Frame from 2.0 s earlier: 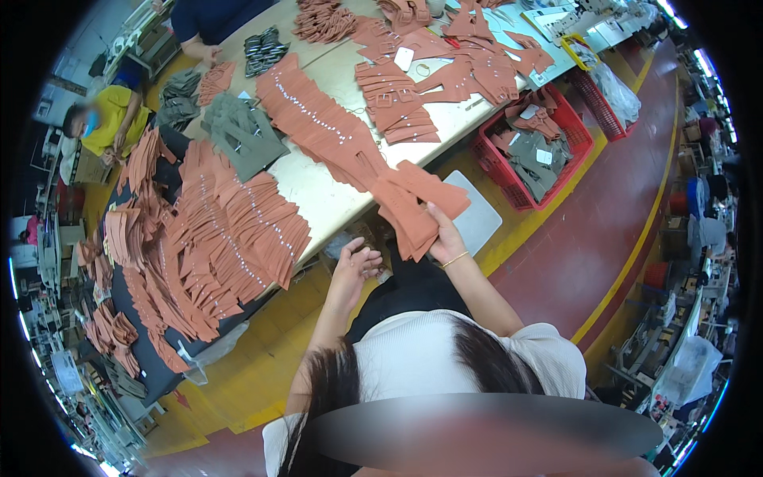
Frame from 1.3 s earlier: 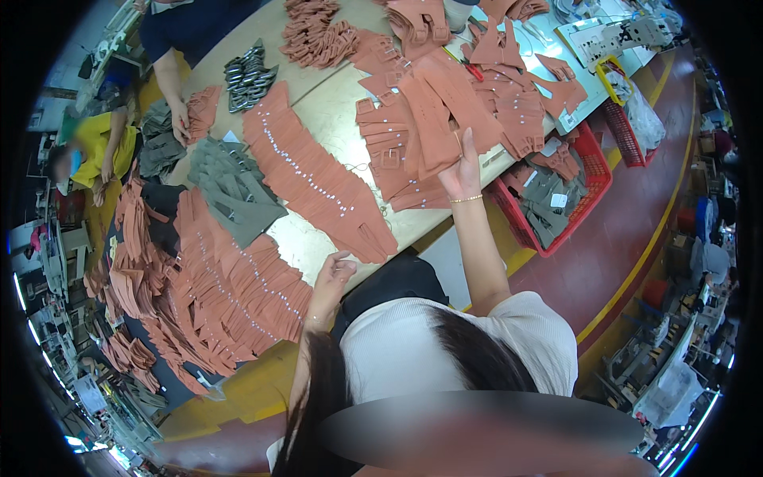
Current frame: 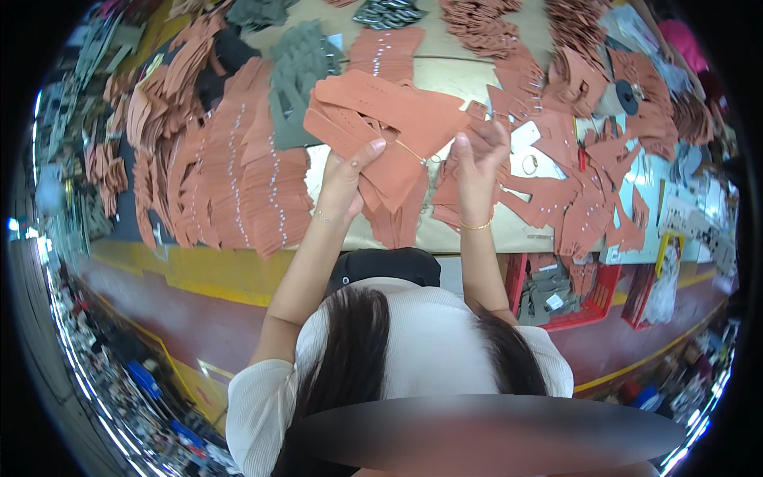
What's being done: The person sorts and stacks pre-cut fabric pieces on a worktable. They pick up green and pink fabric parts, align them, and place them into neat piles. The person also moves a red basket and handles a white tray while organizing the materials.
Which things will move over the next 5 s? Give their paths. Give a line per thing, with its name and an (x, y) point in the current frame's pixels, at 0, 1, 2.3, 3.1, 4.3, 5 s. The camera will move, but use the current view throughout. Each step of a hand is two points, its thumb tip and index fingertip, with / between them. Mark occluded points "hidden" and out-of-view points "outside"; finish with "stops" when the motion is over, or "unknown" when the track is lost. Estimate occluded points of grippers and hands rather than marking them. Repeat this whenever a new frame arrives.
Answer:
salmon fabric bundle with long slotted pieces: (384, 131) (302, 186) (246, 291) (216, 335) (172, 271) (153, 209)
left hand: (380, 143)/(368, 120) (293, 177)/(305, 159) (248, 305)/(253, 275) (207, 329)/(223, 319) (166, 273)/(183, 264) (156, 217)/(168, 195)
right hand: (458, 137)/(475, 121) (368, 174)/(378, 165) (258, 271)/(260, 263) (215, 310)/(222, 308) (183, 272)/(192, 248) (200, 238)/(217, 225)

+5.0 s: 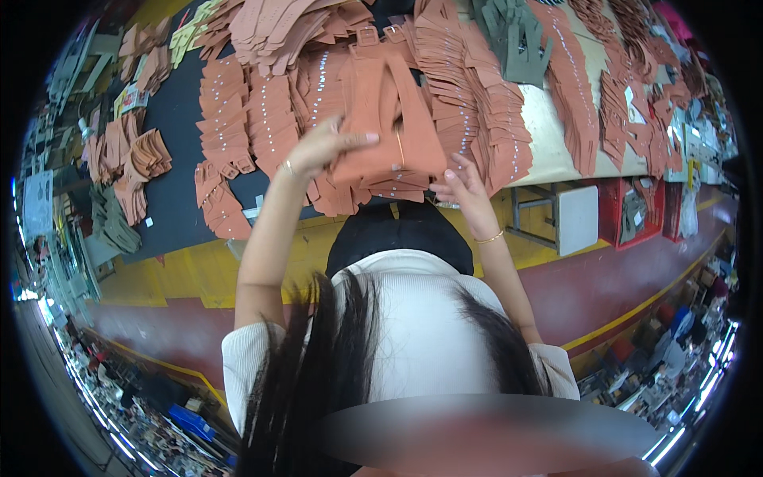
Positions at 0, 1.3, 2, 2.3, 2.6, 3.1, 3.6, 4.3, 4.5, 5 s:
salmon fabric bundle with long slotted pieces: (387, 119) (401, 38) (399, 32) (391, 35) stops
thick pale pink fabric bundle: (284, 30) (284, 30) (284, 30) (284, 30) (284, 30) (284, 30) (284, 30) (291, 3) (293, 16) (295, 2)
left hand: (377, 137)/(367, 114) (382, 39)/(379, 41) (375, 60)/(351, 47) (322, 52)/(305, 31) (337, 38)/(316, 12) (293, 158)/(273, 143) (264, 184)/(239, 171) (272, 33)/(263, 9) outside outside
right hand: (448, 172)/(449, 159) (439, 216)/(445, 206) (433, 217)/(441, 203) (418, 208)/(425, 192) (418, 203)/(425, 184) (407, 201)/(403, 181) (324, 56)/(313, 59) (336, 8)/(332, 15) (337, 4)/(333, 13) (281, 13)/(298, 5)

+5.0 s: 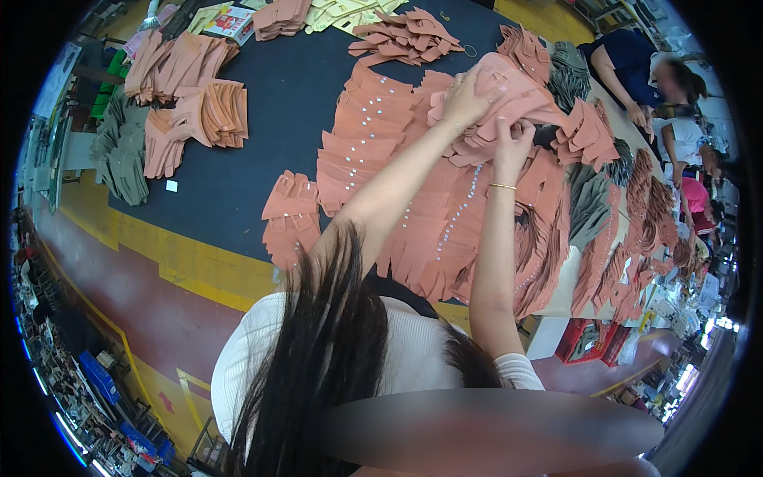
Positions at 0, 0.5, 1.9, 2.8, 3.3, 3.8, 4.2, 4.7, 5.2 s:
thick pale pink fabric bundle: (503, 103) (480, 118) stops
flared salmon fabric bundle: hidden hidden (371, 261) (372, 258) (326, 207) (288, 98) (297, 106) stops
right hand: (501, 115)/(511, 116) (329, 187)/(332, 167) (430, 262)/(396, 242) (426, 262)/(415, 234) (397, 243)/(398, 226) (399, 243)/(400, 232) (499, 144)/(509, 141) (497, 114)/(505, 104) (498, 104)/(513, 98)

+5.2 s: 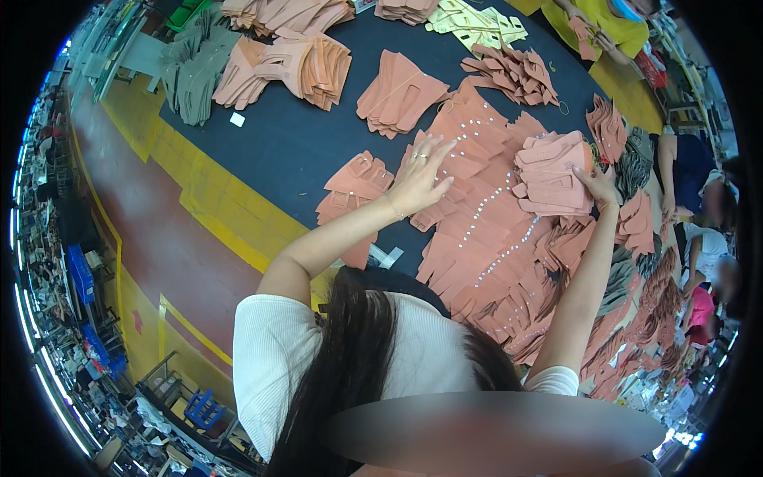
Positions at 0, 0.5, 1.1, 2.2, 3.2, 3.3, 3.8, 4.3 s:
thick pale pink fabric bundle: (552, 175) (554, 175) (557, 180) (559, 182) (556, 179) (556, 179) (559, 172) (520, 127)
peach fabric bundle: (308, 68) (308, 68) (315, 69) (219, 68) (226, 64) stops
left hand: (449, 180)/(451, 140) (310, 88)/(282, 92) (290, 58)/(299, 61) (210, 75)/(216, 63) (387, 89)/(387, 86) (454, 127)/(449, 112) (555, 219)/(572, 163) (513, 120)/(518, 103)
right hand: (573, 167)/(585, 166) (575, 171)/(582, 167) (579, 176)/(586, 172) (581, 179)/(588, 176) (572, 173)/(588, 175) (574, 168)/(587, 175) (587, 151)/(591, 161) (605, 101)/(577, 91)

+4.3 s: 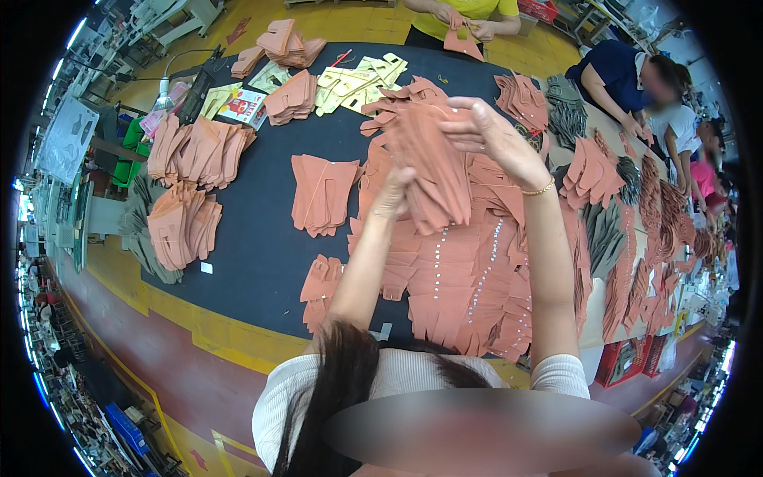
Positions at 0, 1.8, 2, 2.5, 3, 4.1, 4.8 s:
thick pale pink fabric bundle: (429, 167) (397, 340) (402, 341) (370, 350) (396, 370) (317, 200) (316, 200)
left hand: (415, 170)/(419, 145) (368, 330)/(382, 293) (363, 364)/(373, 324) (348, 373)/(359, 334) (354, 386)/(367, 348) (302, 195)/(303, 189) (313, 211)/(281, 191)
right hand: (475, 105)/(451, 108) (441, 370)/(427, 333) (438, 373)/(425, 340) (401, 386)/(395, 341) (398, 379)/(399, 338) (433, 303)/(434, 291) (516, 192)/(531, 194)

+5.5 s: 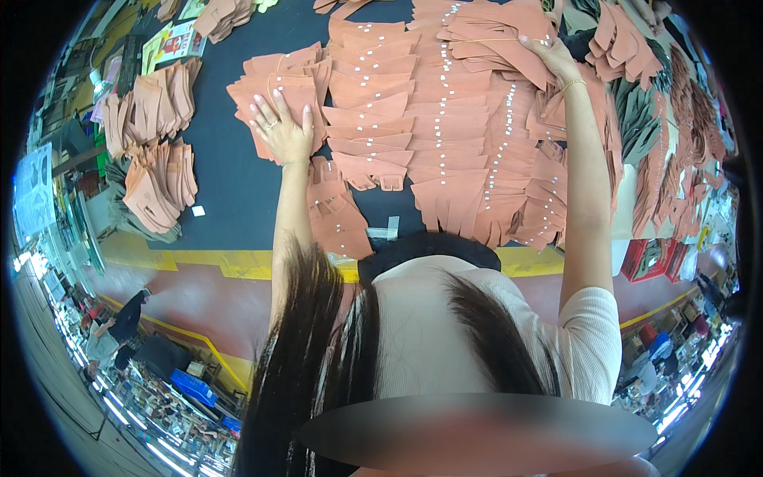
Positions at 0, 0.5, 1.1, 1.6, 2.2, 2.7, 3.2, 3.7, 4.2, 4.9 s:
salmon fabric bundle with white stickers: (498, 39) (472, 42) (386, 212) (367, 264) (356, 250) (236, 185) (292, 119) (299, 122) (296, 114) (286, 119)
left hand: (310, 106)/(276, 89) (310, 108)/(255, 91) (386, 258)/(382, 182) (381, 264)/(371, 196) (341, 263)/(339, 202) (219, 224)/(222, 181) (276, 140)/(272, 122) (285, 133)/(271, 123) (280, 139)/(257, 134) (274, 144)/(252, 141)
right hand: (519, 38)/(531, 40) (497, 54)/(528, 12) (443, 249)/(444, 187) (440, 267)/(406, 279) (427, 261)/(413, 229) (427, 242)/(422, 224) (419, 236)/(417, 221) (390, 225)/(387, 211) (398, 165)/(394, 151) (538, 56)/(525, 51)

